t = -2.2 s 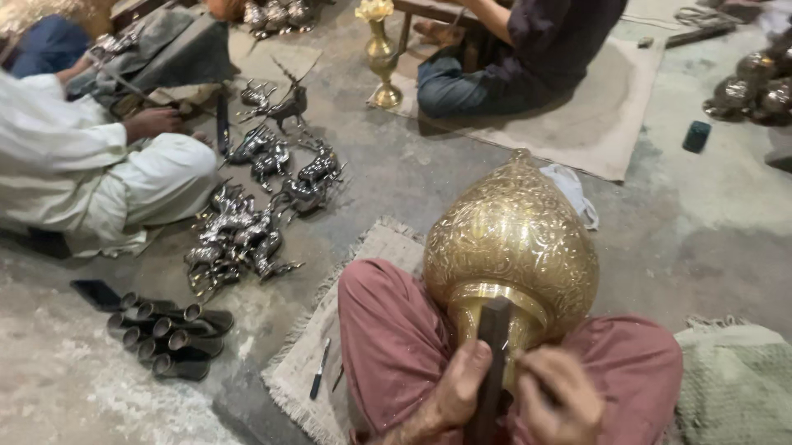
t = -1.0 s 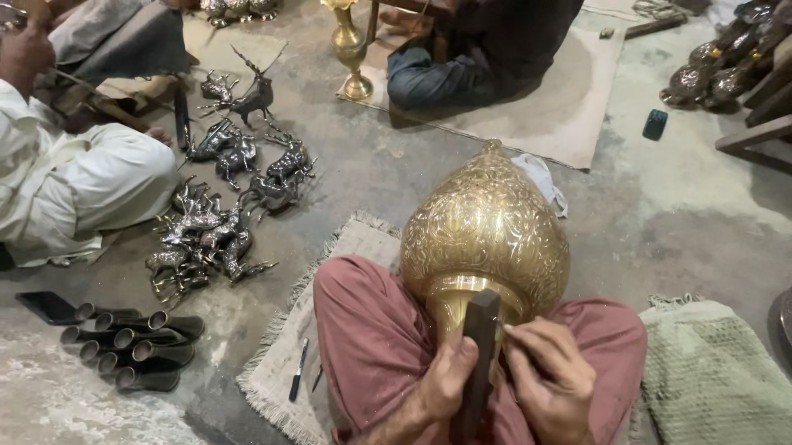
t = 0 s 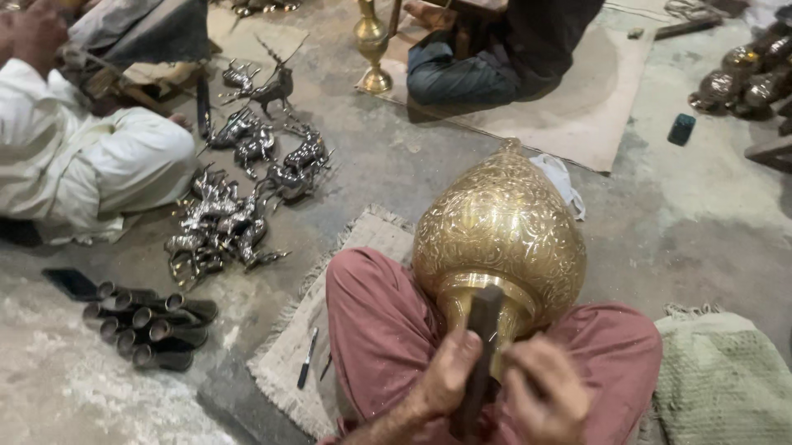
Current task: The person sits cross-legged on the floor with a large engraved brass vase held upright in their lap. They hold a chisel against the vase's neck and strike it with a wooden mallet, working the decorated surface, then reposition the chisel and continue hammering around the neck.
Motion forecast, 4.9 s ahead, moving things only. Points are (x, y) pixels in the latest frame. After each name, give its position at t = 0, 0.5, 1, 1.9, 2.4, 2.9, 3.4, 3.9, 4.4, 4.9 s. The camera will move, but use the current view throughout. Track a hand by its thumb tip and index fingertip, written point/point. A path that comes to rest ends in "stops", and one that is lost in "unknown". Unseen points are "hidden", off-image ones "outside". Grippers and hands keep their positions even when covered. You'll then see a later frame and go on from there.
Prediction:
small metal chisel: (530, 378) (532, 378) (507, 408) (537, 353) (513, 396) (526, 391) (537, 360) (506, 406) (536, 364) (529, 382)
left hand: (472, 330)/(493, 327) (473, 329)/(496, 348) (465, 327)/(492, 320) (481, 334)/(501, 333) (472, 329)/(497, 322) (475, 333)/(496, 328) (478, 337)/(500, 323) (468, 330)/(490, 321) (476, 333)/(497, 333) (475, 327)/(498, 323)
right hand: (506, 368)/(510, 352) (507, 370)/(509, 353) (499, 377)/(504, 362) (516, 360)/(522, 344) (504, 372)/(504, 355) (508, 374)/(511, 360) (515, 360)/(519, 347) (496, 376)/(503, 361) (514, 359)/(519, 346) (503, 380)/(504, 371)

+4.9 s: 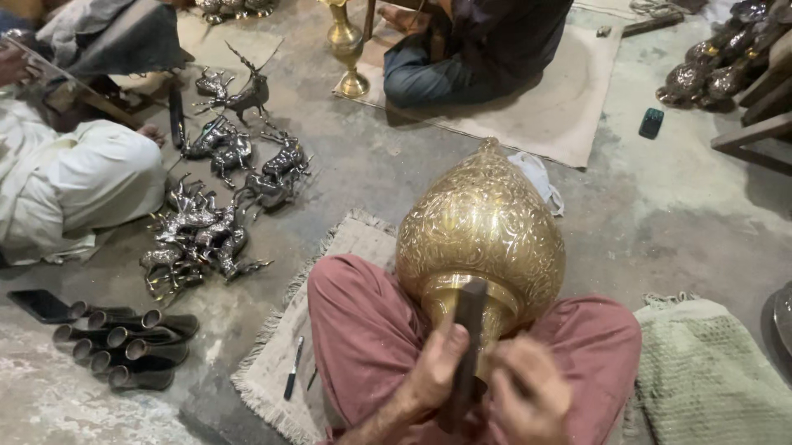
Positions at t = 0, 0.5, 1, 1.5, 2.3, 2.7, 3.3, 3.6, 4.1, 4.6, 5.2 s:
dark rectangular sharpening stone: (463, 351) (452, 348) (465, 358) (449, 342) (434, 329) (501, 315) (616, 257) (620, 255) (632, 249) stops
small metal chisel: (515, 378) (497, 393) (518, 347) (487, 396) (504, 397) (531, 361) (636, 284) (640, 276) (646, 265) (545, 277) (390, 294)
wooden bar mallet: hidden hidden hidden hidden hidden hidden (556, 345) (556, 345) (556, 345) (534, 383) (518, 411)
left hand: (459, 327)/(483, 321) (452, 326)/(476, 315) (453, 330)/(470, 307) (450, 323)/(469, 309) (425, 303)/(443, 294) (497, 302)/(498, 298) (639, 404)/(643, 348) (618, 403)/(637, 359) (581, 406)/(614, 387) (456, 392)/(497, 357) (396, 307)/(394, 287)
right hand: (489, 378)/(489, 369) (488, 364)/(492, 350) (495, 351)/(497, 336) (482, 372)/(482, 353) (485, 378)/(487, 359) (511, 383)/(516, 338) (608, 265)/(614, 264) (601, 248)/(630, 267) (628, 250)/(652, 257) (494, 402)/(499, 380) (508, 440)/(533, 395)

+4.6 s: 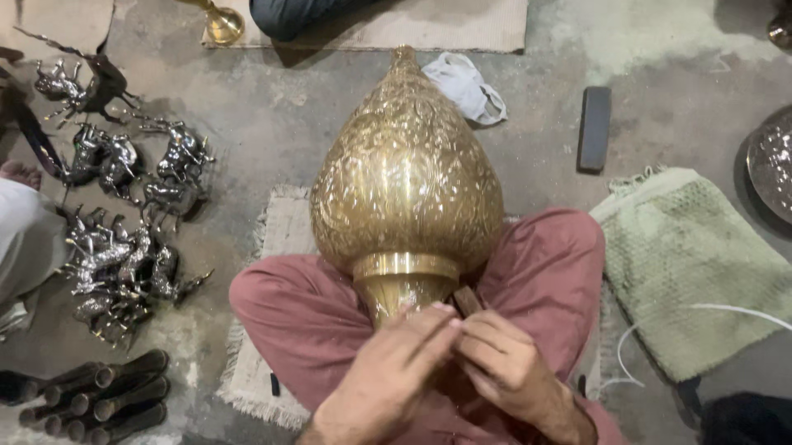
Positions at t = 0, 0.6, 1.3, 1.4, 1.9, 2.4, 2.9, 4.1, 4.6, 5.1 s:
small metal chisel: (503, 193) (338, 272) (370, 288) (372, 287) (381, 283) (409, 276) (415, 276) (427, 296) (430, 294) (437, 299)
wooden bar mallet: (496, 332) (499, 341) (538, 310) (537, 312) (553, 291) (476, 222) (441, 189) (463, 248) (464, 231) (473, 258)
left hand: (418, 366)/(447, 326) (349, 283)/(341, 262) (380, 296)/(375, 276) (383, 296)/(378, 277) (388, 296)/(386, 271) (413, 294)/(416, 262) (418, 299)/(416, 263) (421, 314)/(421, 282) (426, 317)/(428, 290) (430, 319)/(439, 295)
right hand: (464, 356)/(460, 339) (501, 359)/(517, 311) (522, 316)/(528, 314) (527, 318)/(531, 311) (539, 301)/(545, 297) (521, 245)/(513, 208) (498, 217)/(474, 168) (534, 258)/(504, 227) (533, 257)/(518, 219) (540, 282)/(514, 237)

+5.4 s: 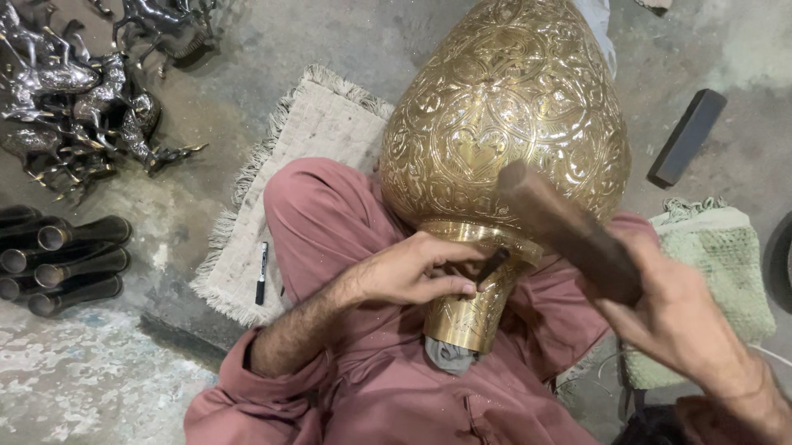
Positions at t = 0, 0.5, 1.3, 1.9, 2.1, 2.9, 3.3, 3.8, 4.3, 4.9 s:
small metal chisel: (489, 268) (485, 275) (480, 286) (462, 267) (463, 264) (440, 251) (424, 258) (417, 265) (415, 269) (421, 275)
wooden bar mallet: (584, 244) (557, 274) (604, 275) (636, 211) (666, 165) (515, 202) (526, 201) (486, 197) (484, 220) (486, 225)
left hand: (470, 291)/(487, 261) (469, 298)/(495, 270) (454, 298)/(485, 275) (451, 288)/(474, 257) (450, 287)/(472, 259) (442, 277)/(449, 253) (432, 280)/(424, 251) (426, 288)/(422, 265) (424, 290)/(416, 264) (427, 294)/(424, 273)
right hand: (590, 292)/(603, 235) (591, 305)/(603, 265) (591, 297)/(594, 264) (588, 254)/(618, 219) (567, 231)/(592, 207) (555, 219)/(538, 195) (537, 219)/(529, 197) (479, 229)/(480, 186) (500, 240)/(478, 207) (495, 233)/(484, 212)

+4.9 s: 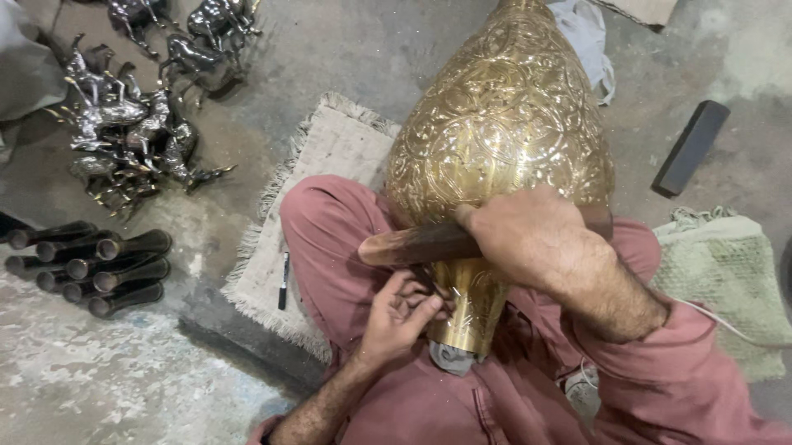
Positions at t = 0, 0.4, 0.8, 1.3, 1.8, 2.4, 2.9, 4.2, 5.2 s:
small metal chisel: (428, 283) (429, 284) (427, 280) (436, 288) (450, 265) (465, 267) (461, 264) (436, 282) (477, 273)
wooden bar mallet: (485, 236) (481, 239) (471, 228) (494, 241) (548, 217) (533, 239) (537, 232) (471, 230) (550, 252)
left hand: (434, 301)/(431, 281) (436, 303)/(430, 282) (439, 305)/(436, 282) (442, 308)/(443, 285) (454, 286)/(461, 266) (458, 285)/(465, 249) (459, 285)/(458, 248) (450, 302)/(436, 280) (471, 300)/(475, 260)
right hand: (494, 243)/(484, 224) (491, 246)/(476, 223) (499, 238)/(478, 213) (510, 242)/(493, 220) (584, 246)/(576, 191) (573, 265)/(558, 217) (579, 252)/(568, 216) (491, 239)/(479, 209) (587, 276)/(578, 229)

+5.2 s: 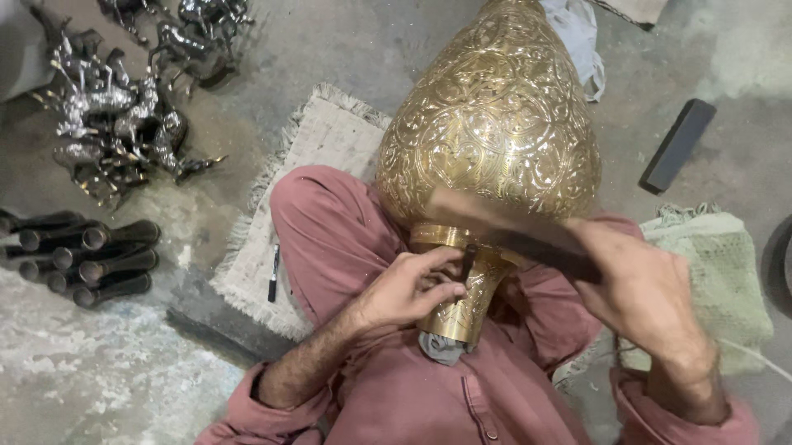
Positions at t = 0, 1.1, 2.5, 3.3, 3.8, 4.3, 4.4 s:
small metal chisel: (467, 266) (479, 280) (462, 272) (453, 252) (466, 261) stops
wooden bar mallet: (538, 245) (584, 277) (550, 271) (570, 204) (589, 234) (538, 246) (571, 226)
left hand: (460, 291)/(465, 253) (461, 299)/(481, 274) (448, 290)/(463, 265) (446, 273)/(457, 237) (454, 282)/(471, 250) stops
right hand: (573, 268)/(566, 222) (566, 310)/(589, 264) (576, 290)/(581, 260) (556, 248)/(578, 192) (579, 275)/(597, 226) (564, 273)/(565, 244) (569, 268)/(578, 216)

